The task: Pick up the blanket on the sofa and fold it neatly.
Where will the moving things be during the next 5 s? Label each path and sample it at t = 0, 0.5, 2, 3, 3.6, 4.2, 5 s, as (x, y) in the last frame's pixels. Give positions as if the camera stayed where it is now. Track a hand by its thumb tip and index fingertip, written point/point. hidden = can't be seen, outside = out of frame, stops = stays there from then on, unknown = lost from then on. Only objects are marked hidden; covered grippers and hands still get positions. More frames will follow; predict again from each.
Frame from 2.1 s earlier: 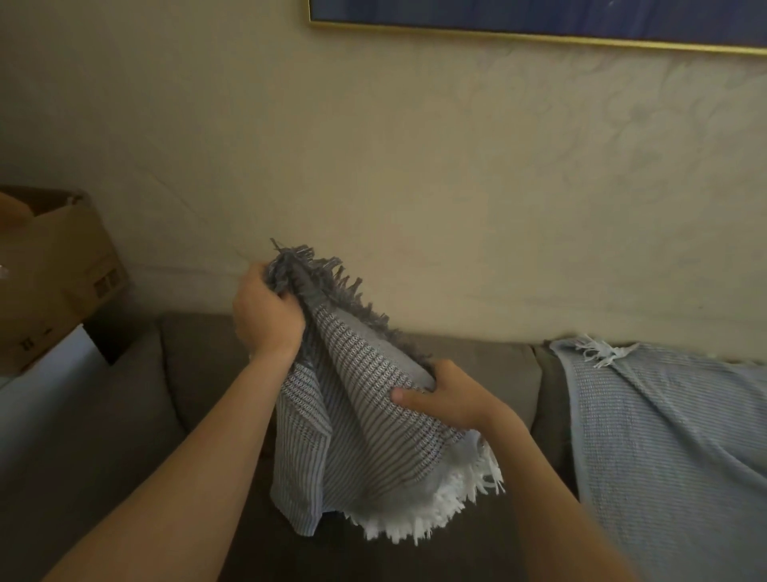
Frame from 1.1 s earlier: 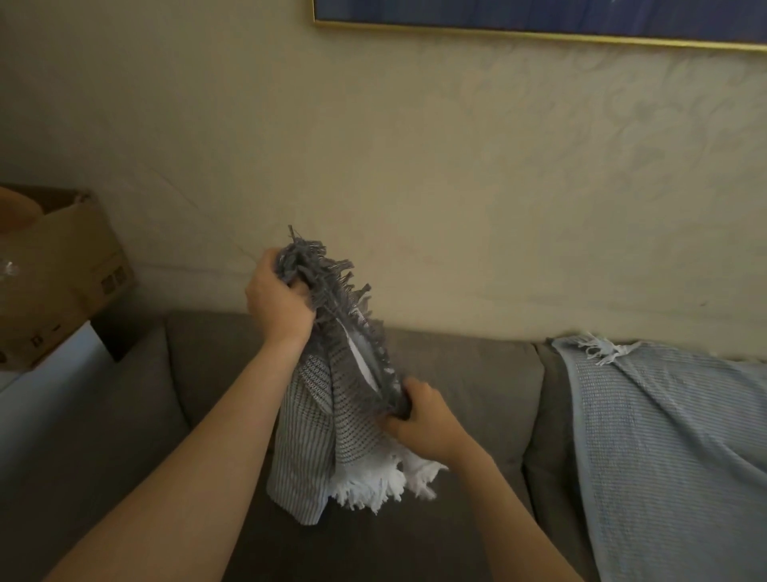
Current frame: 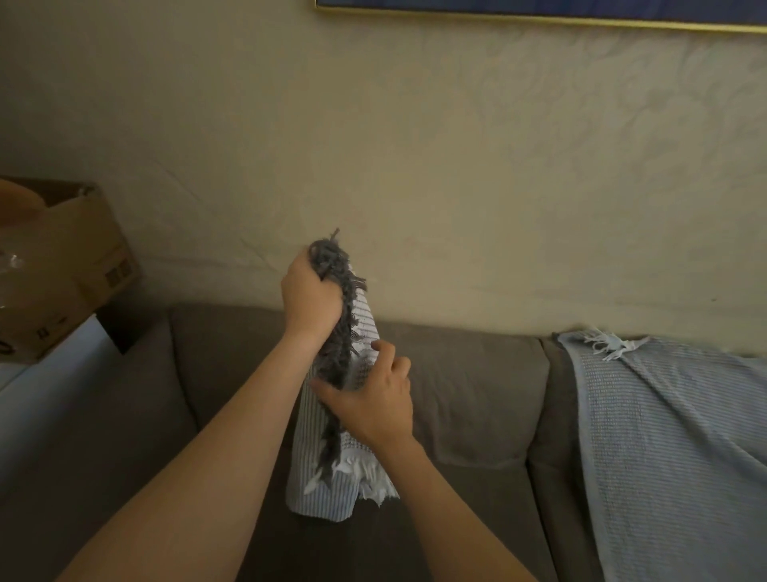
gray striped fringed blanket: (332, 390) (345, 399) (392, 430) (416, 408) (402, 358) (410, 392) (414, 452)
left hand: (324, 269)/(336, 268) (362, 257)/(338, 274) (336, 315)/(331, 319) (401, 321)/(411, 325) (348, 251)/(356, 236) (306, 366)/(292, 356) (417, 377)/(421, 356)
right hand: (315, 383)/(370, 346) (375, 357)/(390, 328) (476, 366)/(476, 366) (411, 375)/(407, 353) (463, 378)/(455, 381) (460, 317)/(452, 301) (402, 361)/(412, 352)

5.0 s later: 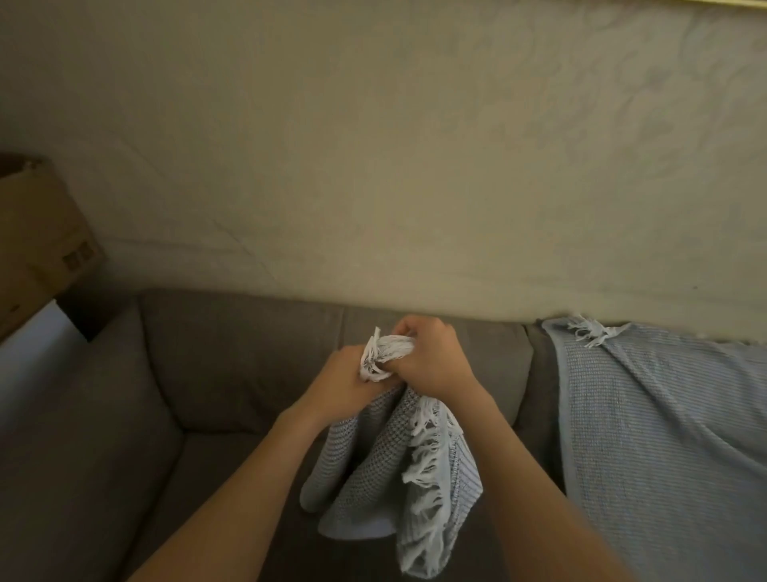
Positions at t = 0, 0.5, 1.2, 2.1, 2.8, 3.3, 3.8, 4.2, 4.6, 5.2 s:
gray striped fringed blanket: (395, 456) (357, 423) (347, 375) (351, 373) (347, 382) (338, 386) (340, 379) (346, 381) (353, 385) (342, 390)
left hand: (400, 376)/(404, 353) (361, 333)/(358, 342) (312, 257)/(324, 240) (336, 249)/(347, 239) (325, 255)/(331, 256) (324, 277)/(326, 286) (339, 272)/(333, 282) (337, 262)/(331, 281) (334, 267)/(329, 286) (323, 265)/(319, 281)
right hand: (384, 359)/(394, 350) (416, 366)/(425, 371) (431, 353)/(446, 350) (416, 360)/(415, 349) (410, 449)/(412, 434) (436, 442)/(435, 428) (376, 444)/(395, 438) (378, 431)/(383, 442) (416, 398)/(419, 395) (405, 461)/(400, 451)

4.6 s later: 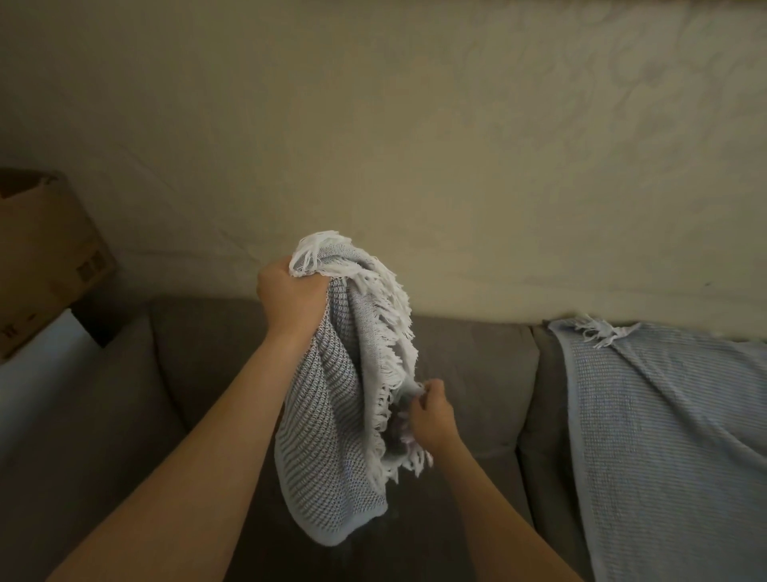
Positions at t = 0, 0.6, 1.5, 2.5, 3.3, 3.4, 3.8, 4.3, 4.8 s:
gray striped fringed blanket: (348, 386) (335, 391) (345, 395) (338, 387) (334, 382) (339, 380) (372, 381) (358, 390) (346, 382)
left hand: (325, 269)/(319, 287) (313, 266)/(309, 283) (317, 261)/(312, 279) (323, 254)/(321, 278) (345, 268)/(335, 287) (337, 266)/(332, 282) (326, 296)/(319, 303) (303, 296)/(302, 295) (285, 276)/(287, 278)
right hand: (413, 399)/(417, 396) (402, 462)/(397, 452) (424, 374)/(428, 355) (384, 410)/(406, 417) (355, 363)/(366, 360) (379, 356)/(381, 351) (459, 319)/(453, 308) (430, 363)/(439, 360) (420, 401)/(409, 393)

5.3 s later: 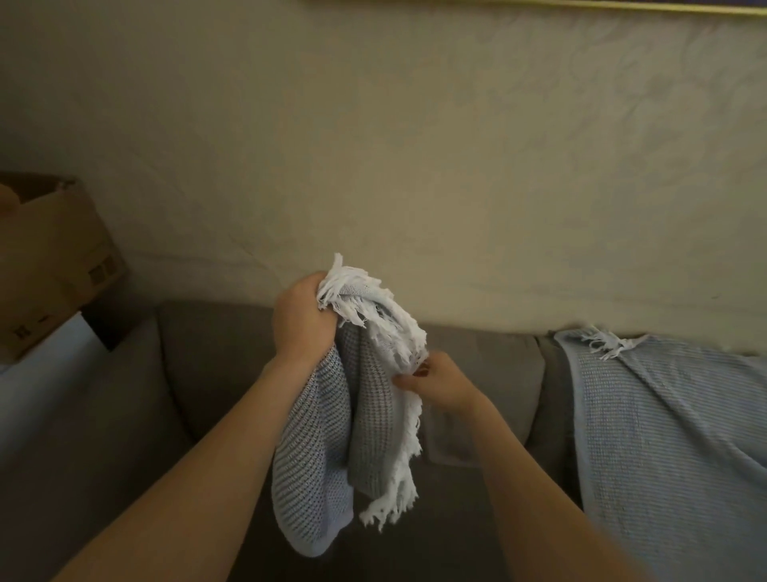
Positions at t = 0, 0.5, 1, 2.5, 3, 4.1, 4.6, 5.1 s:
gray striped fringed blanket: (348, 402) (362, 398) (383, 388) (389, 447) (387, 424) (407, 415) (406, 400) (398, 423)
left hand: (337, 294)/(344, 300) (320, 303)/(324, 308) (330, 337)/(309, 347) (359, 360)/(381, 360) (388, 322)/(401, 350) (365, 385)/(384, 371) (409, 388)/(363, 357) (359, 372)/(368, 356)
right hand: (396, 385)/(420, 387) (431, 323)/(422, 315) (458, 311)/(438, 275) (375, 372)/(398, 394) (380, 371)/(384, 371) (445, 339)/(446, 339) (424, 342)/(425, 332) (454, 351)/(451, 349)

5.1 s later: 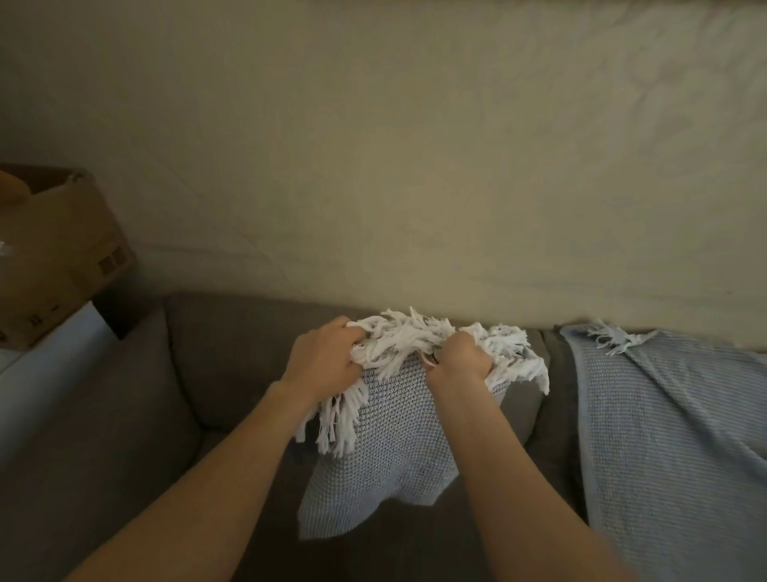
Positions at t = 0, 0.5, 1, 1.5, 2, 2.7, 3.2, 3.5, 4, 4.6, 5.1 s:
gray striped fringed blanket: (393, 414) (389, 412) (364, 428) (388, 435) (415, 408) (393, 439) (382, 470) (373, 469) (385, 443) (389, 434) (384, 427)
left hand: (355, 362)/(364, 347) (358, 369)/(368, 371) (345, 364)/(343, 363) (374, 400)/(352, 377) (341, 384)/(337, 385) (354, 363)/(350, 370) (378, 387)/(362, 393) (368, 387)/(354, 391) (384, 370)/(369, 378) (382, 356)/(369, 360) (373, 340)/(383, 321)
right hand: (451, 343)/(448, 341) (472, 337)/(515, 311) (425, 389)/(445, 374) (432, 371)/(426, 348) (450, 341)/(461, 352) (439, 414)/(450, 409) (384, 410)/(373, 388) (384, 406)/(368, 390) (379, 380)/(398, 395) (389, 336)/(394, 359) (380, 340)/(374, 329)

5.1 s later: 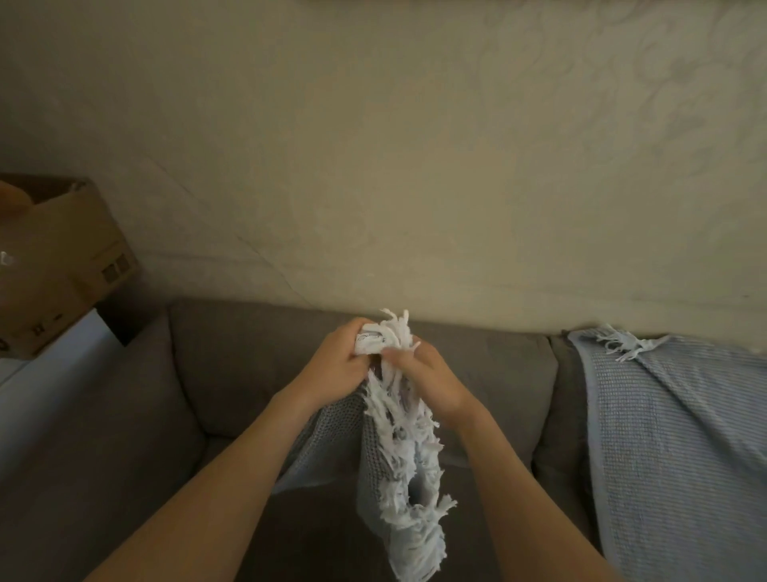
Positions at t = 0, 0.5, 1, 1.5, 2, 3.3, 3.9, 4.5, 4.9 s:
gray striped fringed blanket: (383, 444) (354, 416) (353, 407) (368, 415) (387, 431) (350, 433) (364, 430) stops
left hand: (372, 352)/(383, 332) (350, 309)/(351, 294) (284, 317)/(283, 295) (280, 337)/(279, 312) (267, 392)/(271, 386) (350, 400)/(333, 377) (335, 361)/(345, 357) (321, 367)/(338, 355) (336, 356)/(354, 355)
right hand: (379, 353)/(373, 340) (383, 406)/(386, 390) (411, 394)/(419, 379) (457, 401)/(469, 403) (440, 369)/(437, 355) (443, 359)/(432, 347) (397, 409)/(403, 397) (336, 399)/(374, 370) (386, 402)/(380, 381)

